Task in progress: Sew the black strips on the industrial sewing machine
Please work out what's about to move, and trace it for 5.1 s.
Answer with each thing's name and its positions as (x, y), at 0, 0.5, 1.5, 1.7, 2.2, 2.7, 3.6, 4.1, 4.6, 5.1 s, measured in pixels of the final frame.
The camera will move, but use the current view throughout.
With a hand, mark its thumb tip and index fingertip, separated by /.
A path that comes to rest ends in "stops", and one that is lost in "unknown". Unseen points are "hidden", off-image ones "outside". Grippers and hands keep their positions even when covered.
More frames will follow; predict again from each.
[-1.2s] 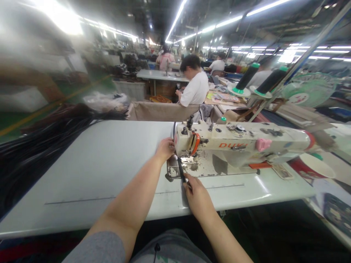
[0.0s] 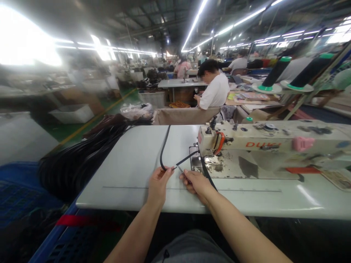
long black strip: (162, 150) (159, 152) (136, 149) (98, 152) (112, 145) (125, 139) stops
long black strip: (207, 174) (207, 174) (202, 162) (201, 162) (201, 162) (202, 162) (205, 166) (207, 174) (204, 163) (202, 159)
small thread snips: (181, 171) (173, 175) (210, 187) hidden hidden hidden (209, 191) (217, 190) stops
left hand: (170, 168)/(169, 168) (164, 177)/(162, 176) (105, 173)/(107, 171) (47, 193)/(50, 194) unknown
right hand: (182, 167)/(181, 178) (175, 171)/(176, 182) (211, 186)/(207, 174) (209, 184)/(207, 173) (209, 183)/(207, 172) (211, 184)/(208, 173) (213, 189)/(207, 175) (213, 186)/(209, 178) (216, 189)/(210, 185) (217, 192)/(210, 185)

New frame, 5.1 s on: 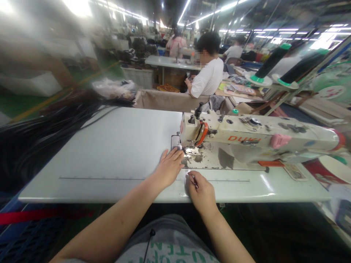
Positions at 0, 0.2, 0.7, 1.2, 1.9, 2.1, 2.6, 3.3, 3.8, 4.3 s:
long black strip: (183, 148) (182, 148) (181, 139) (171, 123) (164, 130) (166, 135) (163, 143) (159, 154) (157, 154) (153, 156)
small thread snips: (195, 181) (194, 182) (194, 182) (193, 181) (193, 182) (194, 182) (202, 187) (294, 243) (316, 256) outside
left hand: (182, 163)/(185, 154) (182, 163)/(185, 154) (182, 144)/(186, 141) (179, 147)/(179, 146) (178, 154)/(179, 155) (180, 158)/(182, 157) (182, 168)/(184, 162) (187, 176)/(186, 168) stops
right hand: (194, 181)/(188, 175) (194, 181)/(188, 175) (193, 181)/(188, 176) (193, 181)/(188, 178) (192, 181)/(188, 178) (193, 181)/(188, 177) (196, 181)/(191, 180) (288, 229)/(274, 224) (309, 254)/outside (326, 247)/(329, 254)

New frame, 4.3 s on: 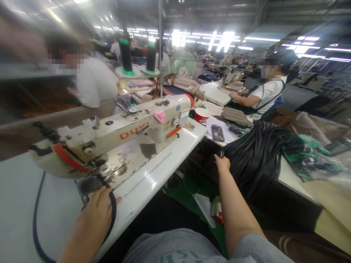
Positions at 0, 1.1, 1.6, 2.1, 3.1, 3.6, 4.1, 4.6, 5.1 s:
long black strip: (35, 226) (112, 215) (116, 221) (124, 199) (97, 176) (82, 160) (68, 152) (64, 148) (71, 143)
long black strip: (233, 146) (219, 158) (222, 157) (217, 158) (186, 149) (160, 171) (130, 196) (129, 187) (109, 192)
small thread snips: (222, 154) (200, 178) (205, 176) (211, 169) (179, 172) (168, 186) (155, 204) (149, 199) (130, 202)
left hand: (116, 198)/(112, 188) (115, 196)/(111, 187) (113, 194)/(112, 186) (111, 193)/(113, 186) (105, 200)/(116, 183) (114, 191)/(118, 182) (110, 189)/(109, 182) (104, 189)/(106, 180) (95, 166)/(91, 155)
right hand: (215, 153)/(218, 155) (193, 177)/(198, 178) (201, 172)/(200, 174) (201, 168)/(200, 170) (166, 173)/(169, 163) unknown

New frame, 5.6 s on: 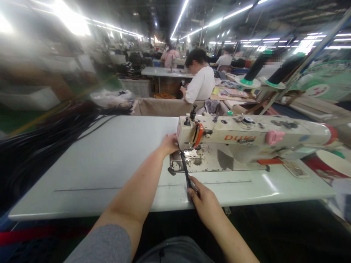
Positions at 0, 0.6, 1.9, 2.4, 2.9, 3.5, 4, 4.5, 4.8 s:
long black strip: (178, 135) (177, 134) (140, 143) (145, 148) (138, 139) (52, 153) (76, 139) (96, 128) (96, 128)
long black strip: (186, 171) (185, 168) (185, 169) (183, 160) (183, 159) (180, 150) (181, 152) (181, 152) (181, 156)
small thread snips: (195, 188) (194, 184) (157, 168) (178, 176) (185, 182) (187, 179) (188, 180) (187, 180) (185, 181)
left hand: (182, 146)/(183, 140) (180, 143)/(181, 140) (146, 169)/(144, 167) (146, 178)/(144, 178) (117, 167)/(121, 162) outside unknown
right hand: (190, 188)/(187, 175) (191, 185)/(188, 173) (159, 164)/(156, 175) (177, 174)/(179, 175) (187, 180)/(186, 169) (185, 179)/(186, 168) (185, 179)/(187, 167) (185, 177)/(186, 167) (187, 179)/(186, 167)

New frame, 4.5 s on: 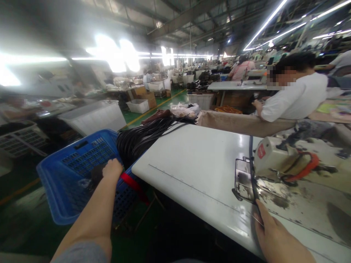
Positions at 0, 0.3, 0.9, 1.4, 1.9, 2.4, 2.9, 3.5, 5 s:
long black strip: (253, 179) (254, 184) (259, 201) (256, 194) (253, 177) (253, 181) (251, 175) (249, 166) (232, 157)
small thread snips: (258, 219) (254, 219) (262, 225) (287, 231) (286, 230) (284, 232) (282, 234) stops
left hand: (122, 161)/(119, 161) (159, 154)/(157, 157) (244, 201)/(256, 198) (252, 205)/(256, 195) (254, 207)/(256, 194) (249, 195)/(254, 188) (248, 191)/(253, 186) (251, 173)/(259, 172) (249, 194)/(250, 190)
right hand: (255, 214)/(256, 201) (260, 218)/(258, 202) (260, 217)/(259, 206) (273, 218)/(266, 217) (272, 218)/(265, 219) (273, 222)/(262, 219) (273, 224)/(263, 220) (275, 229)/(265, 222) (277, 231)/(266, 225)

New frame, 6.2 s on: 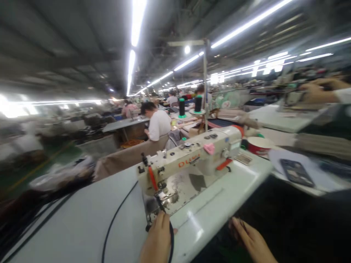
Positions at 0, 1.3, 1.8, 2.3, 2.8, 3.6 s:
long black strip: (112, 219) hidden hidden (173, 245) (171, 237) (174, 230)
long black strip: hidden (294, 218) (295, 206) (300, 203) (259, 180) (199, 209)
small thread snips: (235, 228) (266, 242) (267, 227) (275, 218) (255, 207) (223, 228)
right hand: (238, 216)/(237, 230) (254, 234)/(259, 237) (258, 216)/(260, 220) (263, 206)/(259, 213) (238, 203)/(242, 204) (209, 237)/(215, 238)

